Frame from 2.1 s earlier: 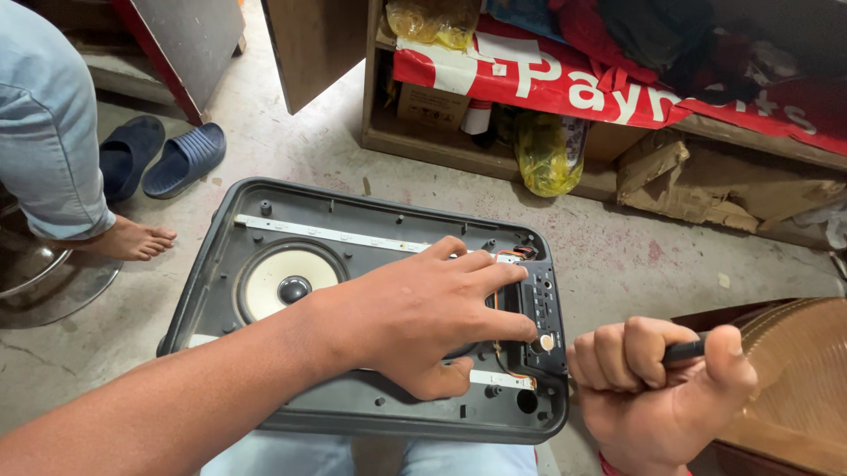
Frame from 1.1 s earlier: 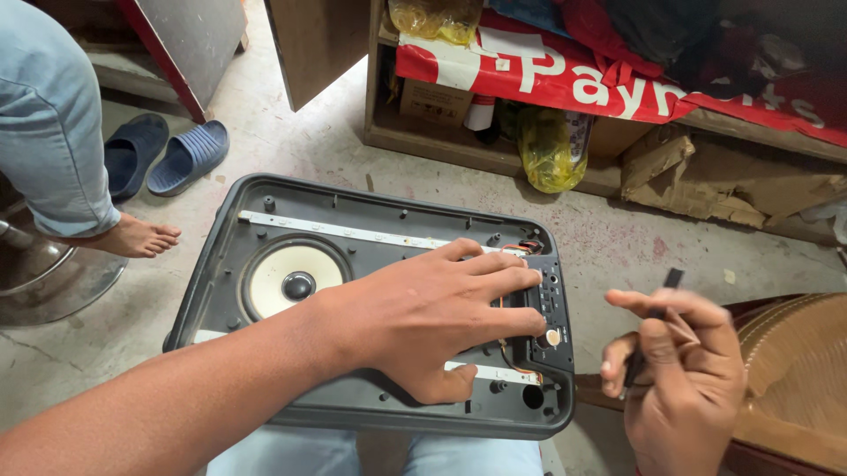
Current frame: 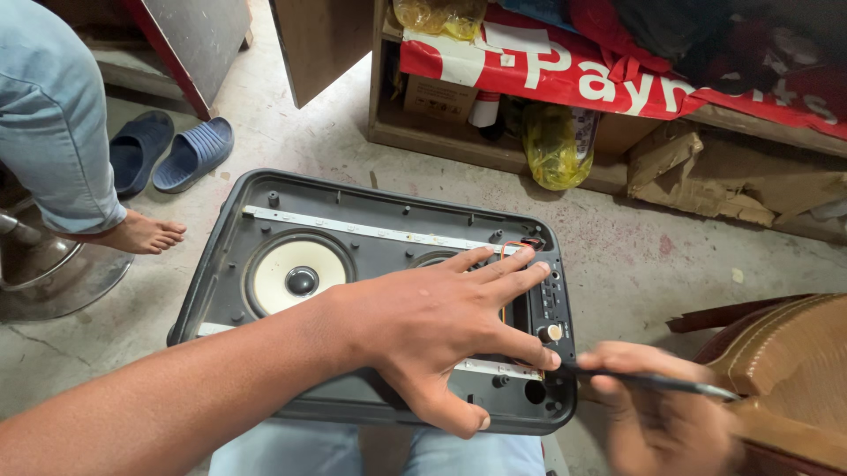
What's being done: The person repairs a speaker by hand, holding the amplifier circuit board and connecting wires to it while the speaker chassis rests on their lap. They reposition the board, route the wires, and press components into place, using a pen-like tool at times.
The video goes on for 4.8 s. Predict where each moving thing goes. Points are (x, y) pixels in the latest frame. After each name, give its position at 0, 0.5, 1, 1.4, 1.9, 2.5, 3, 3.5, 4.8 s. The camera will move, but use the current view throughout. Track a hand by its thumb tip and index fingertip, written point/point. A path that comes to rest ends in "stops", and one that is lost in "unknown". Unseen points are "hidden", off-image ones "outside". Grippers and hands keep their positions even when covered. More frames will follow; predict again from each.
black pen-like tool: (648, 381) (684, 383) (684, 385) (760, 418) (654, 370) (653, 365) (629, 361) (658, 373) (601, 231)
left hand: (468, 422)/(554, 364) (466, 418)/(554, 365) (466, 418)/(553, 362) (469, 415)/(536, 347) (463, 413)/(528, 353) (468, 413)/(532, 352) (476, 409)/(529, 333) (477, 408)/(527, 338) (476, 408)/(544, 341)
right hand: (646, 395)/(675, 363) (624, 382)/(631, 363) (629, 374)/(646, 360) (652, 366)/(652, 356) (620, 375)/(619, 367) (626, 360)/(622, 349) (597, 362)/(601, 345) (613, 371)/(626, 352) (584, 225)/(593, 224)

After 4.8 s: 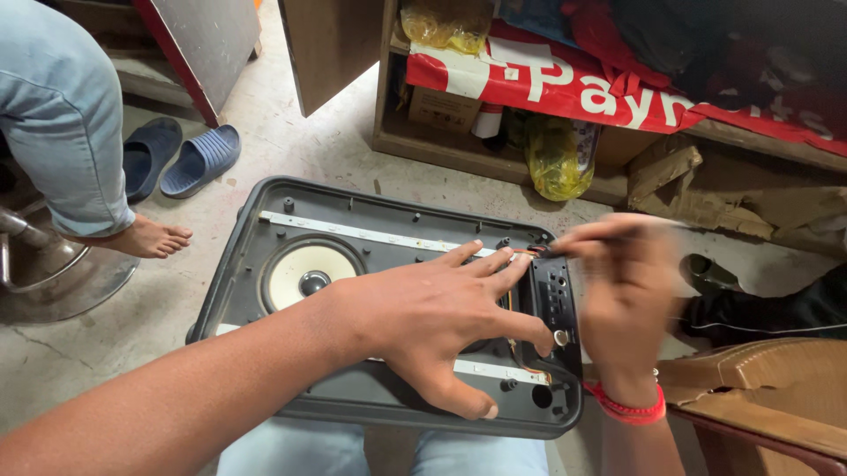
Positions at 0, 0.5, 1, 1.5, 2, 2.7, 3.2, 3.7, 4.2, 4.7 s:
black pen-like tool: (602, 241) (581, 238) (609, 239) (566, 247) (564, 239) (569, 242) (565, 241) (556, 239) (549, 260) (566, 298)
black amplifier board panel with knob: (556, 307) (554, 308) (559, 312) (554, 308) (552, 296) (550, 304) (546, 297) (536, 297) stops
dark grey speaker chassis: (392, 307) (393, 309) (392, 308) (391, 300) (398, 293) (395, 298) (392, 295) (379, 292) stops
left hand: (478, 416)/(546, 349) (478, 414)/(547, 349) (481, 412)/(549, 348) (496, 381)/(526, 326) (525, 245)/(507, 210) (522, 256)/(484, 237) (532, 321)/(514, 266) (524, 347)/(522, 254) (517, 352)/(523, 243) (521, 361)/(526, 253)
right hand: (585, 235)/(595, 234) (557, 245)/(561, 238) (586, 241)/(589, 239) (540, 257)/(528, 238) (539, 249)/(525, 224) (539, 258)/(528, 223) (535, 254)/(523, 219) (526, 252)/(518, 218) (530, 266)/(522, 223) (548, 347)/(542, 251)

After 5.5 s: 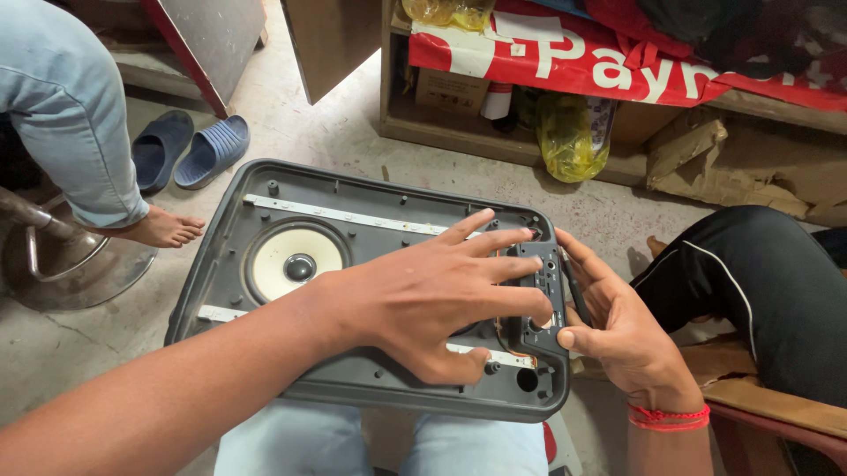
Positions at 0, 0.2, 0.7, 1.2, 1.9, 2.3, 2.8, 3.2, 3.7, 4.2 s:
black pen-like tool: (576, 291) (574, 291) (573, 288) (575, 291) (586, 266) (587, 268) (588, 251) (588, 254) (579, 275) (560, 272)
black amplifier board panel with knob: (543, 296) (542, 299) (539, 298) (542, 299) (544, 300) (548, 300) (547, 298) (548, 296) (541, 294) (525, 287)
left hand: (474, 363)/(540, 315) (459, 395)/(559, 372) (478, 450)/(556, 351) (487, 445)/(549, 354) (492, 448)/(557, 356) (495, 450)/(562, 356) (495, 446)/(559, 353) (497, 440)/(561, 350) (493, 428)/(554, 346) (475, 418)/(535, 335)
right hand: (558, 338)/(551, 237) (556, 342)/(550, 237) (555, 340)/(551, 239) (558, 342)/(552, 243) (555, 268)/(555, 266) (558, 266)/(556, 267) (556, 263)/(556, 255) (556, 262)/(554, 250) (550, 281)/(549, 256) (532, 274)/(536, 253)

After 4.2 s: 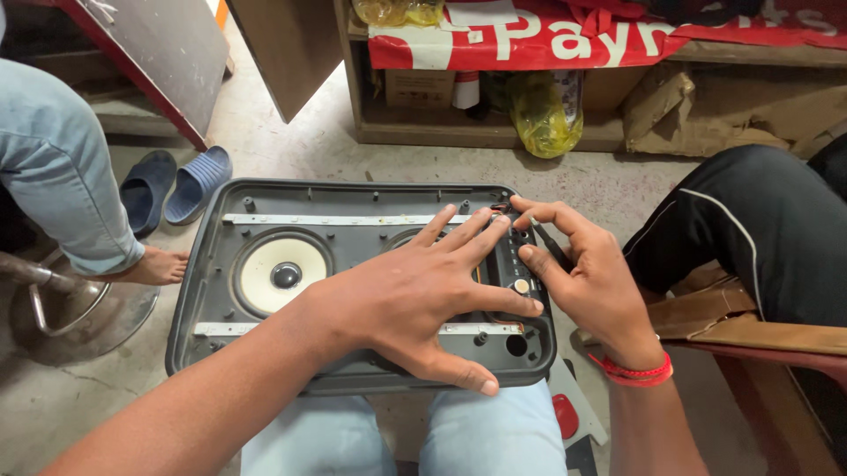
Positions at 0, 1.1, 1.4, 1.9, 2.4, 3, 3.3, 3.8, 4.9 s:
black pen-like tool: (552, 246) (556, 251) (557, 246) (559, 254) (560, 255) (562, 253) (558, 254) (565, 253) (568, 254)
right hand: (525, 252)/(525, 231) (518, 257)/(514, 218) (522, 258)/(520, 241) (523, 257)/(521, 245) (523, 258)/(515, 235) (523, 256)/(515, 239) (526, 258)/(515, 228) (528, 256)/(522, 240) (526, 255)/(519, 246)

